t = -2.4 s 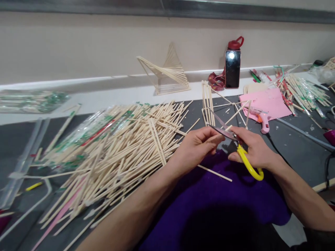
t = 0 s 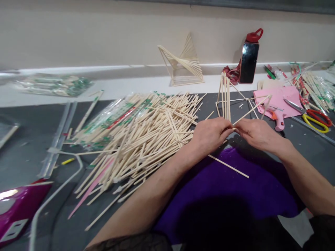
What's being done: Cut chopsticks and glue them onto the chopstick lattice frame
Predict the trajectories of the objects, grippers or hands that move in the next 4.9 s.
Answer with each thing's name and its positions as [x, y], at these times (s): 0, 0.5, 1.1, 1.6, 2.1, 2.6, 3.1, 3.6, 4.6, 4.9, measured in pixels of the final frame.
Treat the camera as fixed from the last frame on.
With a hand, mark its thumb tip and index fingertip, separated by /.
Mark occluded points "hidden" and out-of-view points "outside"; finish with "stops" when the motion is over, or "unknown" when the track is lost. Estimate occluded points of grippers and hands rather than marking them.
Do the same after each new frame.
scissors with yellow and red handles: [307, 114] [307, 114] [307, 114] [307, 114] [307, 114] outside outside [289, 126] [246, 136] [248, 138]
single wooden chopstick: [222, 131] [222, 135] [224, 139] [227, 141] [232, 150] [235, 153] [238, 149] [218, 122] [217, 129] [219, 133]
left hand: [165, 131]/[164, 132] [167, 137]/[165, 139] [167, 139]/[164, 141] [170, 141]/[168, 145] [174, 139]/[171, 145] [175, 139]/[172, 144] [173, 135]/[172, 138] [157, 116]/[158, 118] [164, 127]/[165, 128] [162, 129]/[167, 131]
right hand: [168, 132]/[170, 135] [169, 136]/[173, 142] [169, 139]/[172, 143] [172, 136]/[178, 144] [188, 132]/[194, 142] [240, 123]/[238, 116] [260, 111]/[265, 97] [186, 137]/[184, 111] [172, 150]/[171, 128] [171, 149]/[171, 124]

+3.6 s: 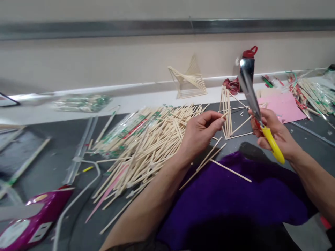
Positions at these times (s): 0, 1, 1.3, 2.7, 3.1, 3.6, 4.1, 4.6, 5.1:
scissors with yellow and red handles: [261, 125] [234, 136] [235, 137] [242, 140] [238, 136] [237, 137] [240, 139] [241, 140] [242, 142]
single wooden chopstick: [212, 125] [212, 132] [214, 135] [219, 135] [219, 137] [216, 135] [217, 135] [220, 138] [221, 138]
left hand: [157, 123]/[159, 124] [164, 132]/[166, 133] [163, 134]/[167, 136] [164, 134]/[168, 136] [166, 135]/[169, 137] [163, 133]/[166, 137] [163, 135]/[166, 138] [165, 135]/[168, 145] [167, 133]/[167, 146]
right hand: [185, 141]/[181, 117] [174, 154]/[171, 133] [172, 153]/[171, 129] [174, 150]/[172, 130] [172, 153]/[171, 131] [179, 149]/[171, 135] [176, 149]/[171, 135] [172, 154]/[171, 134] [171, 154]/[170, 136]

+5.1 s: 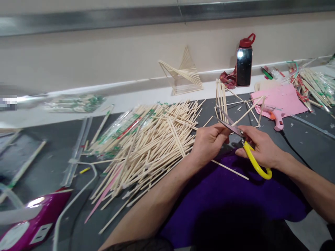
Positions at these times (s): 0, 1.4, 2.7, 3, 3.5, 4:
scissors with yellow and red handles: [244, 141] [249, 142] [247, 145] [249, 147] [258, 147] [253, 144]
left hand: [162, 131]/[163, 144] [161, 131]/[164, 141] [160, 137]/[158, 152] [160, 136]/[157, 152] [163, 132]/[162, 134] [162, 132]/[163, 142]

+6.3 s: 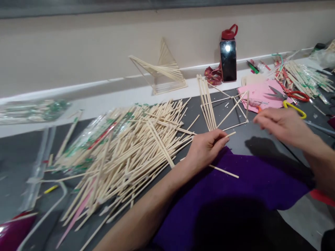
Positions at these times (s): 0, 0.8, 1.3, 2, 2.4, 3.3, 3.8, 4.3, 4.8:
single wooden chopstick: [216, 141] [213, 143] [214, 150] [214, 149] [206, 142] [203, 133] [197, 114] [197, 107] [203, 86]
left hand: [159, 141]/[159, 143] [155, 145]/[155, 149] [156, 148]/[156, 152] [155, 147]/[155, 151] [155, 143]/[157, 145] [144, 127]/[142, 124] [109, 77]/[115, 81] [101, 71]/[111, 73] [145, 104]/[146, 109]
right hand: [190, 119]/[190, 127] [158, 145]/[162, 148] [158, 149]/[161, 150] [159, 148]/[162, 150] [164, 145]/[166, 151] [208, 74]/[214, 58] [125, 147]/[131, 153] [133, 141]/[138, 143] [143, 125]/[143, 131]

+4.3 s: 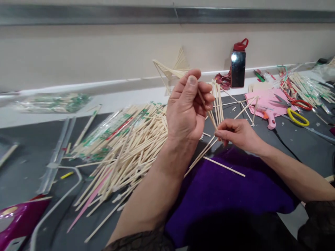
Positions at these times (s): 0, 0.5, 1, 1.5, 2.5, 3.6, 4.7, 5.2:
single wooden chopstick: [206, 109] [213, 91] [207, 91] [184, 81] [214, 93] [213, 93] [221, 104] [220, 96]
left hand: [129, 74]/[136, 77] [161, 104]/[161, 109] [159, 101]/[160, 107] [149, 91]/[150, 96] [161, 105]/[163, 108] [155, 100]/[157, 103] [161, 111]/[162, 114] [162, 108]/[163, 114]
right hand: [147, 137]/[149, 140] [157, 123]/[156, 128] [160, 119]/[160, 126] [166, 115]/[167, 126] [161, 127]/[162, 132] [158, 130]/[160, 134] [169, 123]/[169, 124] [196, 95]/[193, 111]

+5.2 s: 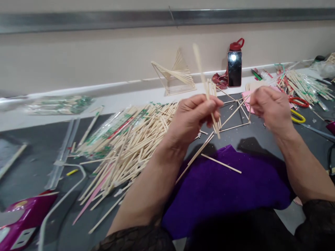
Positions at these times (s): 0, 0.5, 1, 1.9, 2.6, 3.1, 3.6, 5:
single wooden chopstick: [207, 92] [211, 91] [229, 69] [218, 77] [207, 94] [206, 96] [207, 98] [210, 111]
left hand: [153, 105]/[155, 111] [153, 102]/[156, 107] [160, 117]/[163, 122] [148, 110]/[149, 115] [152, 117]/[153, 113] [156, 122]/[157, 117] [157, 123]/[157, 119] [156, 122]/[156, 120]
right hand: [186, 92]/[185, 108] [205, 82]/[200, 79] [159, 69]/[160, 79] [159, 74]/[157, 79] [153, 99]/[151, 99] [152, 103]/[150, 99] [152, 102]/[150, 100] [153, 103]/[150, 106]

